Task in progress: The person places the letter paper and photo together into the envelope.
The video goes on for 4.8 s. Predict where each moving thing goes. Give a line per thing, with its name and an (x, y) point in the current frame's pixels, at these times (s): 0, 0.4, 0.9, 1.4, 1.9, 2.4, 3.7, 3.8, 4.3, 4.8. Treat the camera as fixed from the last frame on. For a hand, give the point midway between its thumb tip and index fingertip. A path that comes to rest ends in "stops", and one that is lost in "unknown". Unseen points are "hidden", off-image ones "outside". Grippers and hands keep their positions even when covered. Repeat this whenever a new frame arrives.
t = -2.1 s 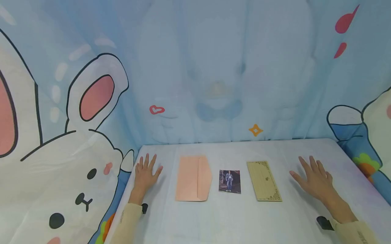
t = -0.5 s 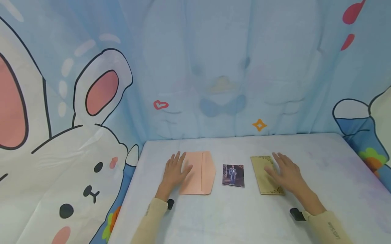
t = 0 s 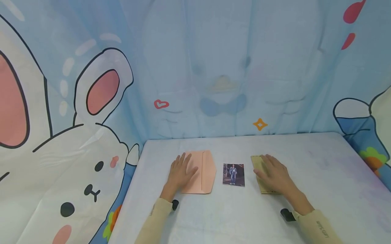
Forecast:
left hand: (205, 160) (207, 161) (211, 162) (212, 162) (214, 162) (215, 164) (214, 166) (213, 166) (212, 166) (214, 171)
right hand: (267, 161) (256, 164) (244, 166) (234, 169) (226, 171) (221, 173) (222, 175) unknown

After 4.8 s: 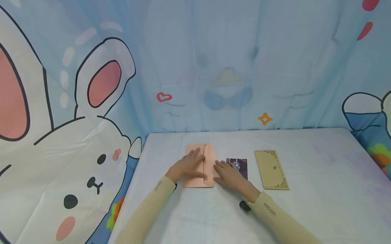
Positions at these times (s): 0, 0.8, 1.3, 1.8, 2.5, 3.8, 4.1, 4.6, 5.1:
small dark photo: (237, 169) (237, 169) (237, 169) (237, 169) (237, 169) (237, 169) (237, 167) (234, 165) (230, 164)
right hand: (224, 170) (224, 169) (225, 170) (227, 168) (247, 162) (254, 160) (255, 159) (251, 156) (247, 156)

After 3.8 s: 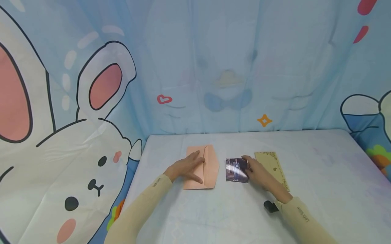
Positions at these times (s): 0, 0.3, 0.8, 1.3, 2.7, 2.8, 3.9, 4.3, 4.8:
small dark photo: (237, 170) (237, 169) (234, 166) (230, 165) (220, 166) (219, 167) (210, 168) stops
right hand: (254, 162) (255, 160) (251, 158) (247, 157) (236, 158) (235, 158) (226, 159) (222, 159) (220, 159)

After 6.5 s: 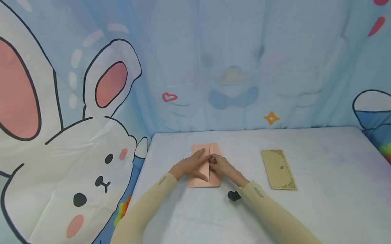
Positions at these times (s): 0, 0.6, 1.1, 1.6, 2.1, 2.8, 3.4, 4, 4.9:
right hand: (220, 159) (236, 157) (258, 154) (275, 156) (284, 161) (287, 162) (295, 161) stops

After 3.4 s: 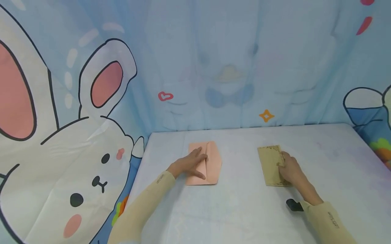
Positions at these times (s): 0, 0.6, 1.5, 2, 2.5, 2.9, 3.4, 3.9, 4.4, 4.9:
tan folded letter paper: (274, 165) (274, 165) (271, 166) (264, 162) (256, 161) (251, 160) (242, 159) (237, 160) (233, 160) (227, 161)
right hand: (290, 158) (291, 157) (292, 158) (283, 155) (275, 153) (269, 152) (261, 152) (256, 152) (251, 152) (246, 153)

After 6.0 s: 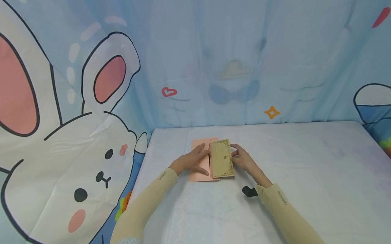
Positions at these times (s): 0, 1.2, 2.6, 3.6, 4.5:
tan folded letter paper: (222, 159) (219, 157) (211, 159) (211, 155) hidden
right hand: (241, 150) (237, 148) (226, 153) (222, 152) (225, 155)

